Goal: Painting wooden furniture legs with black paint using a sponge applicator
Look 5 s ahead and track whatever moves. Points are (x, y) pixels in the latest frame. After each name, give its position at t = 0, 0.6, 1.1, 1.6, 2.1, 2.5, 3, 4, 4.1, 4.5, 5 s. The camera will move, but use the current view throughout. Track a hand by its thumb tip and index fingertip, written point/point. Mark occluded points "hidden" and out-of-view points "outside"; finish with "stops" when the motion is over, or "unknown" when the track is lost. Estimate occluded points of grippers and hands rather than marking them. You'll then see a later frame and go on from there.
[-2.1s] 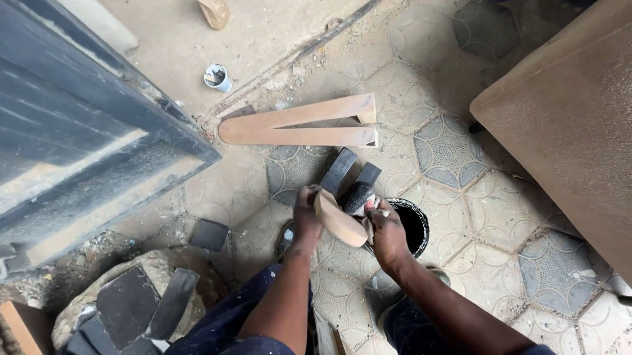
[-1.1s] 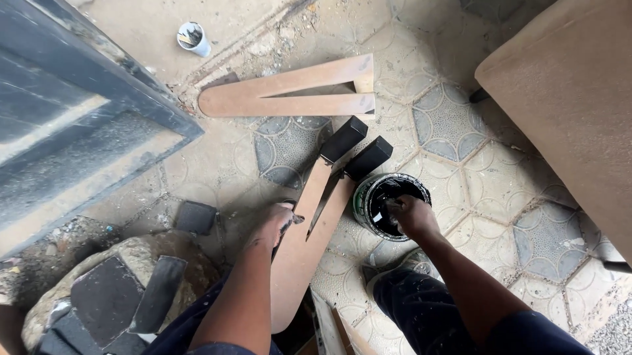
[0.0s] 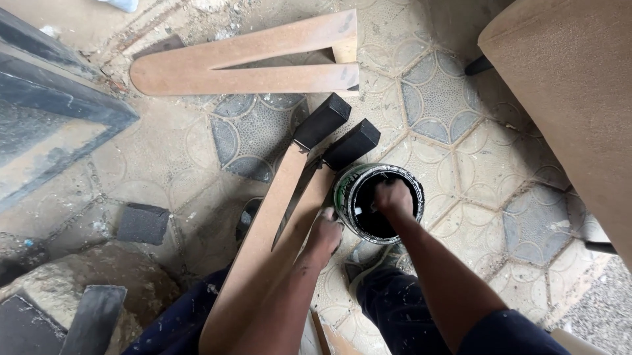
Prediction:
forked wooden furniture leg with black feet: (276, 242) (276, 242) (276, 242) (276, 242) (276, 225) (261, 229) (259, 221) (279, 219) stops
paint-soaked sponge applicator: (380, 192) (392, 208) (412, 212) (410, 209) (357, 177) (333, 175) (324, 165) (339, 171) (339, 170) (302, 227) (344, 171)
green can of black paint: (380, 203) (386, 196) (398, 204) (401, 201) (397, 192) stops
left hand: (337, 227)/(332, 210) (347, 225)/(341, 213) (368, 226)/(362, 210) (370, 221)/(366, 206) (279, 223)/(247, 194) (263, 249)/(236, 205) (246, 267)/(231, 259) (249, 255)/(250, 257) (246, 250)/(249, 249) (247, 255)/(249, 256) (246, 254)/(251, 257)
right hand: (383, 194)/(382, 204) (393, 191)/(387, 195) (414, 192)/(414, 201) (420, 196)/(408, 196) (367, 170)/(361, 175) (347, 167)/(342, 178) (334, 165)/(330, 163) (349, 170)/(352, 174) (351, 171)/(348, 172) (322, 233)/(308, 222) (352, 176)/(353, 180)

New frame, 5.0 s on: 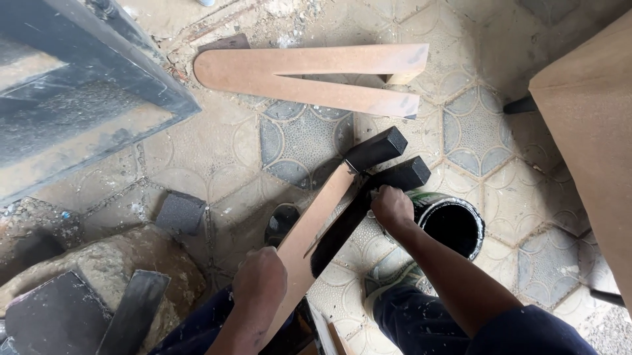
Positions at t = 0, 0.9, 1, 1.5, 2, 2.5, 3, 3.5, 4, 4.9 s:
paint-soaked sponge applicator: (374, 195) (356, 166) (351, 185) (351, 209) (287, 300) (323, 245) (348, 173) (351, 169) (342, 177) (322, 196)
left hand: (271, 267)/(274, 270) (273, 262)/(270, 262) (273, 265)/(270, 264) (275, 266)/(270, 261) (276, 263)/(267, 263) (272, 249)/(268, 256) (267, 263)/(265, 267) (269, 266)/(267, 269) (266, 262)/(264, 264) (270, 260)/(263, 263)
right hand: (382, 202)/(382, 205) (355, 173)/(362, 176) (354, 182)/(356, 184) (367, 216)/(363, 210) (294, 313)/(291, 299) (337, 262)/(336, 258) (349, 172)/(348, 174) (357, 169)/(358, 173) (346, 173)/(349, 187) (340, 208)/(322, 191)

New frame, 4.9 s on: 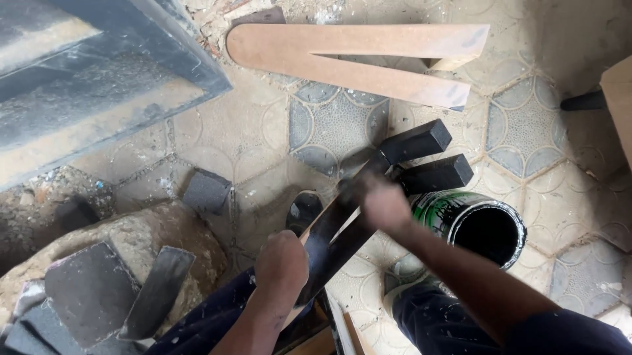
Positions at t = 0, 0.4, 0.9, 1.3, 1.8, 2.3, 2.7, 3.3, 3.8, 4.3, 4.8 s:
forked wooden furniture leg with black feet: (336, 229) (341, 233) (336, 229) (344, 230) (342, 229) (331, 216) (334, 226) (330, 227) (332, 222) (328, 230) (331, 223)
paint-soaked sponge applicator: (354, 189) (329, 203) (378, 164) (290, 298) (393, 186) (328, 232) (362, 212) (364, 210) (332, 259) (353, 200) (319, 239)
left hand: (298, 251)/(291, 252) (296, 251)/(291, 252) (291, 250)/(285, 251) (315, 201)/(302, 209) (281, 268)/(276, 267) (265, 256)/(262, 252) (276, 251)/(276, 258) (278, 249)/(281, 258) (282, 251)/(280, 254) (273, 267)/(278, 268) (273, 261)/(277, 263)
right hand: (371, 203)/(354, 184) (333, 211)/(326, 209) (387, 168)/(389, 163) (292, 306)/(296, 297) (400, 179)/(398, 188) (339, 222)/(335, 230) (370, 222)/(368, 219) (371, 212)/(360, 208) (335, 258)/(323, 264) (360, 209)/(359, 203) (327, 246)/(323, 234)

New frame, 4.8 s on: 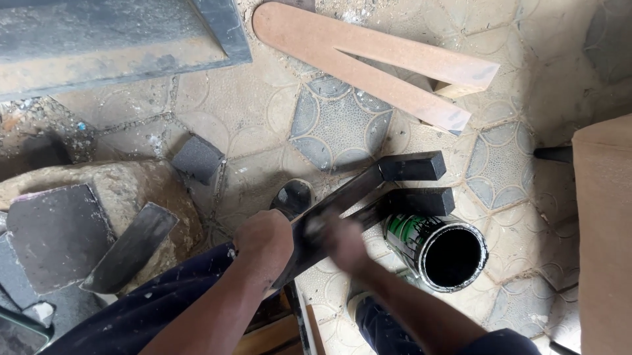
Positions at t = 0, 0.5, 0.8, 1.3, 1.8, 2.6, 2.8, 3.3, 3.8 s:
forked wooden furniture leg with black feet: (334, 215) (331, 217) (328, 223) (328, 219) (320, 193) (367, 235) (359, 223) (348, 226) (351, 226)
paint-soaked sponge applicator: (316, 230) (374, 160) (312, 196) (338, 201) (389, 295) (338, 264) (324, 255) (345, 189) (354, 235)
left hand: (271, 242)/(273, 245) (271, 238)/(274, 242) (269, 239)/(271, 243) (270, 235)/(272, 232) (254, 212)/(250, 211) (260, 231)/(301, 241) (253, 214)/(294, 229) (251, 196)/(304, 219) (245, 188)/(318, 219)
right hand: (322, 238)/(321, 226) (379, 159)/(375, 160) (317, 206)/(309, 203) (347, 223)/(342, 209) (397, 299)/(388, 282) (342, 265)/(339, 257) (333, 271)/(332, 256) (348, 190)/(349, 187) (356, 245)/(356, 230)

